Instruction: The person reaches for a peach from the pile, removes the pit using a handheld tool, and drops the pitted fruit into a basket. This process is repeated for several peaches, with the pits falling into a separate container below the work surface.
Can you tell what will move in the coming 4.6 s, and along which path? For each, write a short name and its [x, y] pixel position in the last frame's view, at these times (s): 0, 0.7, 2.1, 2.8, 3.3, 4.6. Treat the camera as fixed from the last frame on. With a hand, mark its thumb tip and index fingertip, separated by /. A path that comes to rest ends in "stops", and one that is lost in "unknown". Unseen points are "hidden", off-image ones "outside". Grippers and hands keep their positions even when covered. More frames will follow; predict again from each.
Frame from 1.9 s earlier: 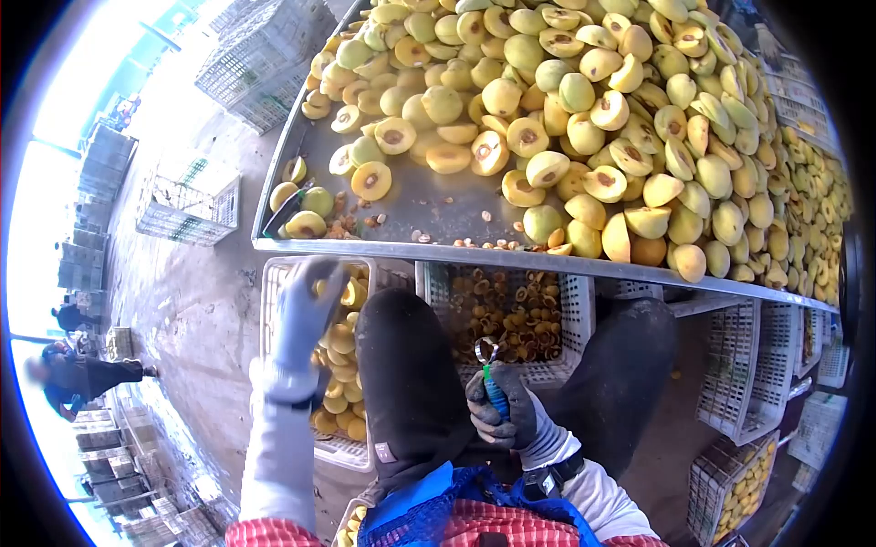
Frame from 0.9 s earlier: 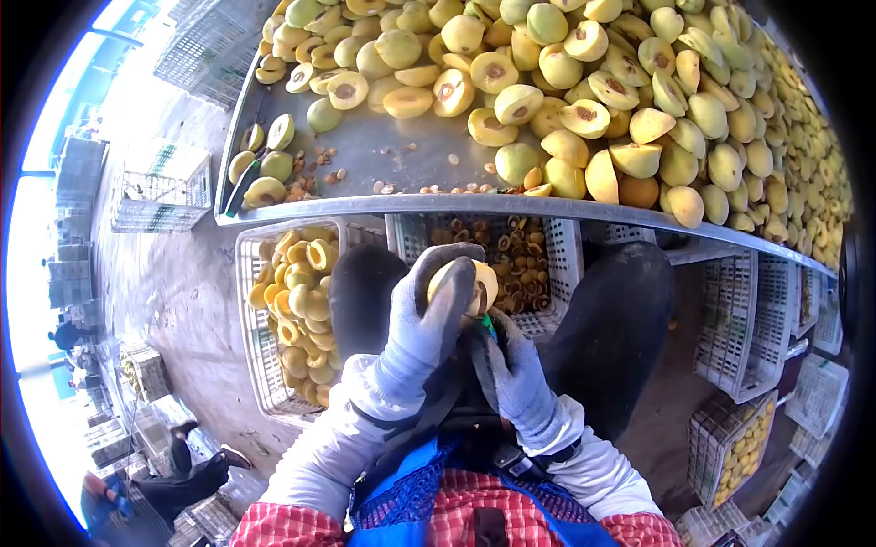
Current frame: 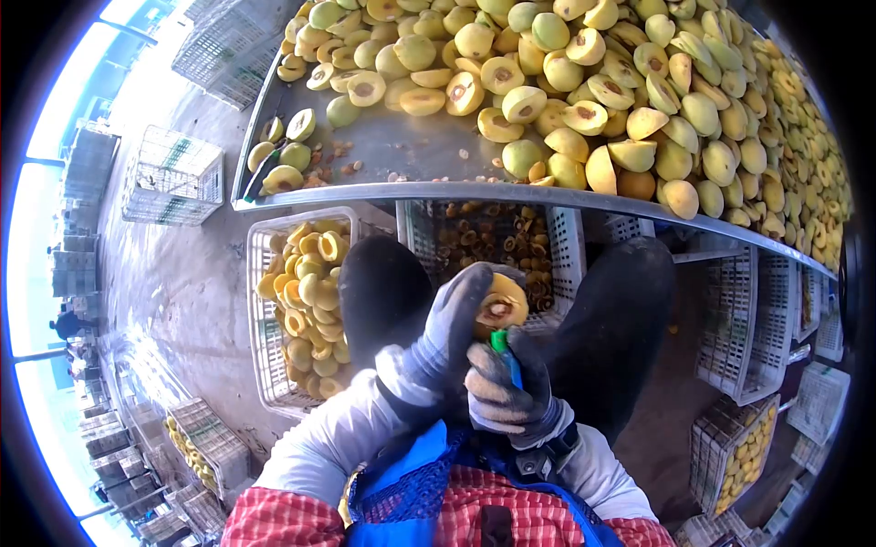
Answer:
pitting tool with blue-green handle: [502, 347] [485, 296] [489, 313] [498, 313] [482, 318] [499, 315]
pale peach half: [301, 124] [305, 115] [463, 280] [471, 286] [453, 293] [486, 288]
left hand: [476, 274]/[504, 277] [307, 125]/[295, 105] [457, 264]/[463, 247] [474, 280]/[471, 258] [448, 264]/[458, 258] [497, 267]/[503, 265]
right hand: [515, 326]/[502, 371] [492, 278]/[467, 311] [478, 329]/[482, 301] [488, 325]/[485, 304] [473, 325]/[486, 319] [494, 342]/[494, 315]

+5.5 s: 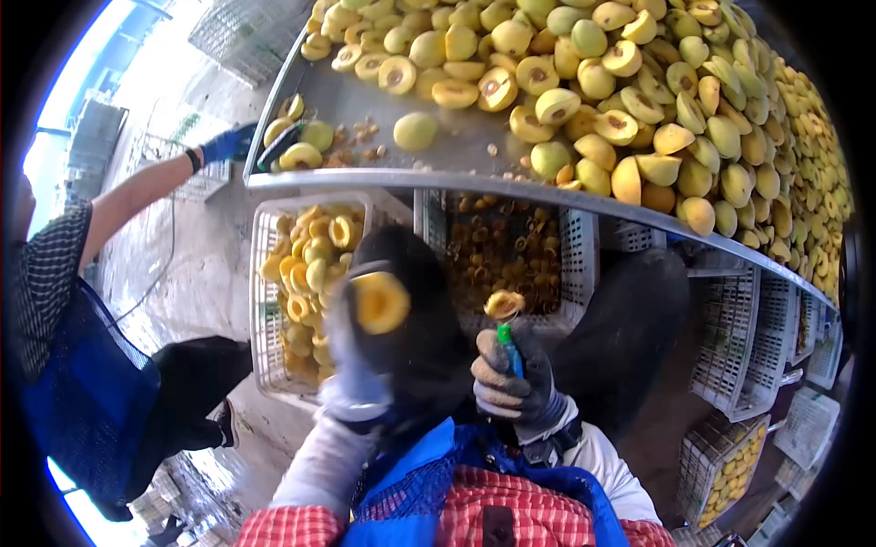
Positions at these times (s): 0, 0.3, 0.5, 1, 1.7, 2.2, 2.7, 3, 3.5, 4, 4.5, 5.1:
pitting tool with blue-green handle: [506, 338] [495, 327] [513, 305] [521, 288] [551, 322] [488, 357] [497, 325] [519, 308] [517, 285] [517, 272] [536, 281] [550, 305]
pale peach half: [378, 302] [347, 212] hidden hidden hidden hidden hidden hidden hidden hidden hidden hidden
greenish peach half: [415, 131] [415, 131] [426, 124] [521, 248] [483, 299] [488, 311] [485, 315] [399, 325] hidden hidden hidden hidden
yellow peach half: hidden hidden hidden hidden hidden hidden hidden hidden hidden hidden [520, 235] [520, 290]
left hand: [357, 285]/[371, 275] [374, 203]/[346, 177] [436, 142]/[410, 116] [507, 226]/[519, 213] [465, 274]/[492, 277] [462, 286]/[486, 280] [472, 314]/[498, 291] [377, 308]/[393, 292] [524, 24]/outside [525, 52]/[524, 17] [513, 206]/[517, 191] [529, 294]/[519, 256]
right hand: [520, 321]/[506, 362] [505, 310]/[492, 352] [523, 291]/[502, 326] [510, 298]/[512, 279] [563, 307]/[543, 348] [488, 344]/[469, 381] [483, 343]/[493, 318] [491, 323]/[495, 315] [502, 297]/[500, 288] [508, 280]/[499, 276] [515, 298]/[522, 284] [532, 310]/[546, 292]

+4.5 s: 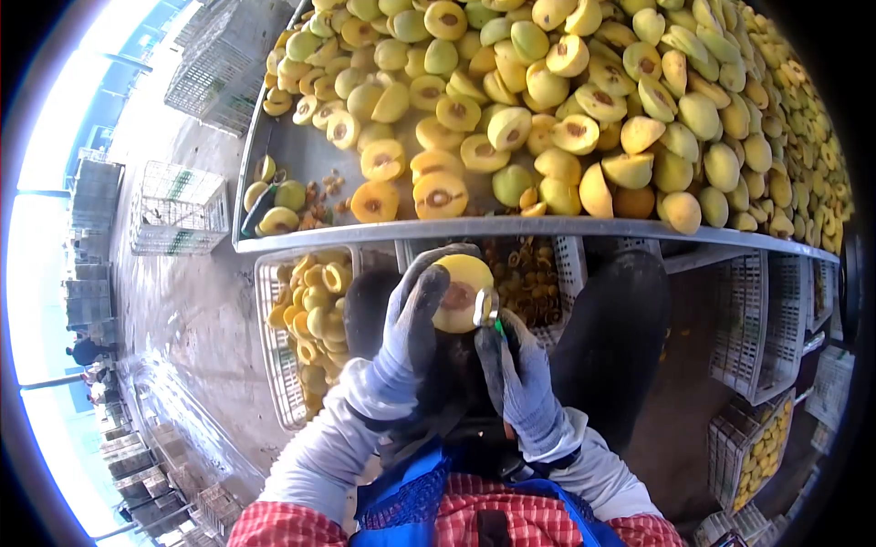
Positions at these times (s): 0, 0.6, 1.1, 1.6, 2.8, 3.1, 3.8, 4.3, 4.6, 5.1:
pitting tool with blue-green handle: [495, 324] [507, 350] [508, 347] [488, 369] [466, 387] [474, 363] [483, 297] [468, 357] [487, 371] [497, 331]
yellow peach half: [460, 293] [475, 340] [471, 345] [453, 347] [452, 341] [288, 329] hidden hidden hidden hidden
orange-yellow peach half: [375, 202] [375, 202] [375, 202] [375, 202] [375, 202] [375, 202] [441, 262] [457, 328] [439, 344] hidden
left hand: [444, 270]/[457, 244] [482, 344]/[471, 306] [471, 342]/[464, 313] [444, 343]/[449, 315] [426, 322]/[451, 323] [309, 330]/[287, 315] [442, 252]/[436, 230] [447, 308]/[463, 296] [397, 326]/[417, 318] [448, 206]/[410, 177]
right hand: [475, 345]/[482, 330] [490, 357]/[501, 339] [486, 365]/[503, 346] [477, 380]/[485, 354] [474, 365]/[469, 408] [483, 346]/[464, 380] [484, 319]/[464, 334] [464, 390]/[448, 381] [504, 351]/[486, 397] [504, 327]/[470, 335]

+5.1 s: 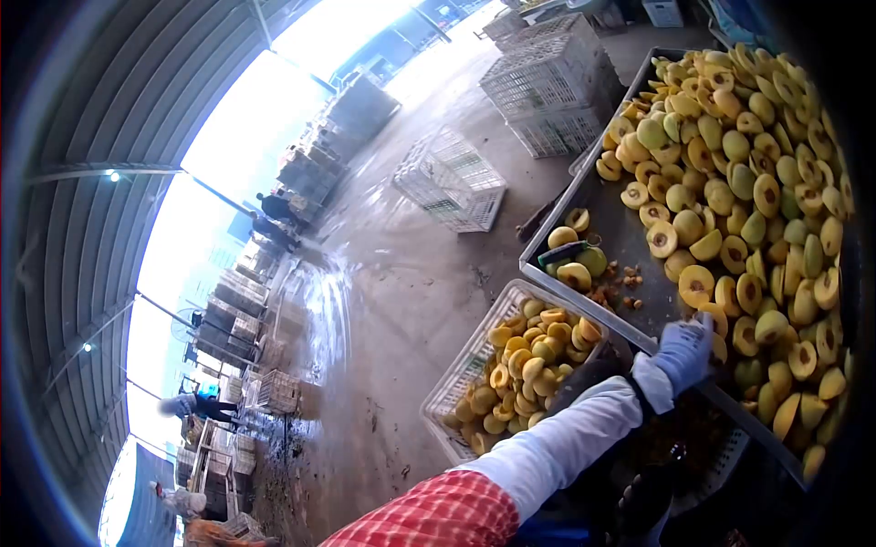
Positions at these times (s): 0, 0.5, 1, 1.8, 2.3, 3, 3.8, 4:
pitting tool with blue-green handle: [676, 476] [690, 456] [662, 481] [651, 494] [656, 475] [646, 489] [632, 506] [628, 512]
orange-yellow peach half: [713, 342] [691, 431] [666, 452] [561, 392] hidden hidden hidden hidden
orange-yellow peach half: [712, 317] [712, 317] [712, 317] [712, 317] [694, 288] [677, 464] [653, 475] [651, 478]
left hand: [707, 365]/[698, 324] [693, 435]/[701, 398] [668, 448]/[675, 428] [571, 385]/[580, 380] [721, 328]/[719, 293] [666, 470]/[673, 430] [661, 462]/[671, 457] [656, 469]/[667, 457]
right hand: [670, 475]/[649, 466] [666, 485]/[674, 469] [650, 491]/[665, 477] [665, 490]/[638, 506] [663, 462]/[637, 465] [669, 464]/[656, 453] [638, 503]/[624, 504] [639, 507]/[614, 510]

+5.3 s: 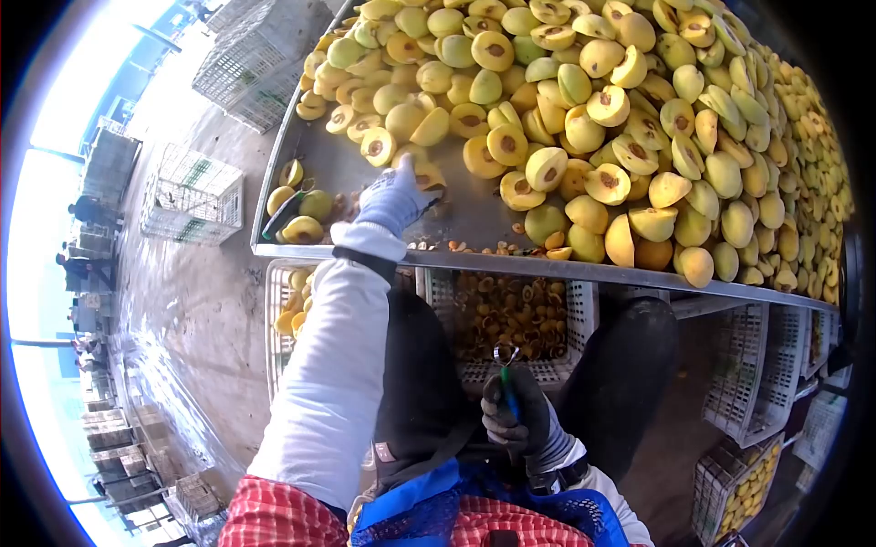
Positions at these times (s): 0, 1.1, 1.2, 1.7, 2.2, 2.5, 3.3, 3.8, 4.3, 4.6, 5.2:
pitting tool with blue-green handle: [508, 380] [507, 420] [520, 403] hidden [718, 279] [615, 375] [566, 391] [503, 370] [520, 391] [497, 370] [509, 368]
yellow peach half: [426, 178] [508, 365] [459, 356] hidden hidden hidden hidden hidden hidden hidden hidden
yellow peach half: hidden hidden hidden hidden hidden hidden [539, 380] [473, 359] [497, 376] [469, 362] [471, 383]
left hand: [437, 189]/[412, 157] [478, 346]/[506, 348] [429, 348]/[446, 339] [545, 92]/[522, 41] [553, 64]/[537, 46] [456, 175]/[464, 124] [347, 295]/[333, 285] [336, 317]/[321, 291] [323, 390]/[313, 389] [343, 300]/[328, 281] [376, 364]/[375, 341]
right hand: [519, 368]/[495, 397] [526, 395]/[510, 438] [533, 387]/[512, 425] unknown

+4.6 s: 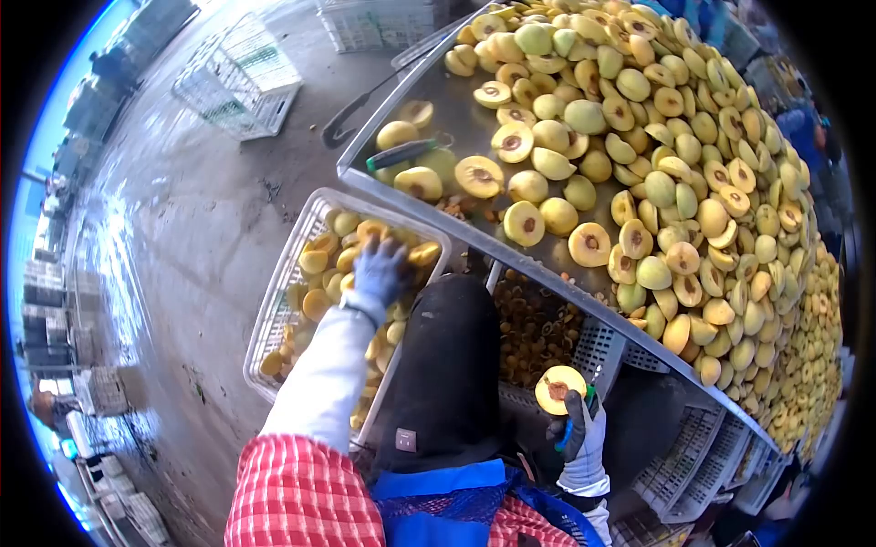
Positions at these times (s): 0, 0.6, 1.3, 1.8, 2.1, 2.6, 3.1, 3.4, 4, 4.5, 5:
pitting tool with blue-green handle: [584, 403] [607, 407] [596, 425] [595, 428] [601, 424] [583, 452] [586, 439] [572, 433] [605, 408] [580, 397] [580, 417]
yellow peach half: [560, 390] [576, 411] [601, 401] [602, 406] [613, 404] [597, 419] [556, 404] [369, 328] hidden hidden hidden
yellow-green peach half: [524, 223] [524, 223] [524, 223] [524, 223] [524, 223] [524, 223] [524, 223] [524, 223] [585, 314] [574, 375] [564, 394]
left hand: [409, 271]/[401, 244] [493, 370]/[494, 345] [602, 396]/[598, 376] [605, 404]/[596, 378] [621, 401]/[618, 385] [600, 399]/[606, 401] [542, 372]/[564, 380] [379, 326]/[363, 308] [603, 324]/[605, 287] [596, 361]/[593, 353] [582, 383]/[584, 374]
right hand: [576, 391]/[568, 393] [593, 416]/[582, 401] [591, 431]/[590, 419] [590, 438]/[590, 416] [592, 436]/[587, 423] [595, 435]/[581, 467] [597, 426]/[576, 454] [583, 428]/[555, 428] [615, 392]/[586, 407] [572, 402]/[576, 398] [572, 423]/[574, 413]

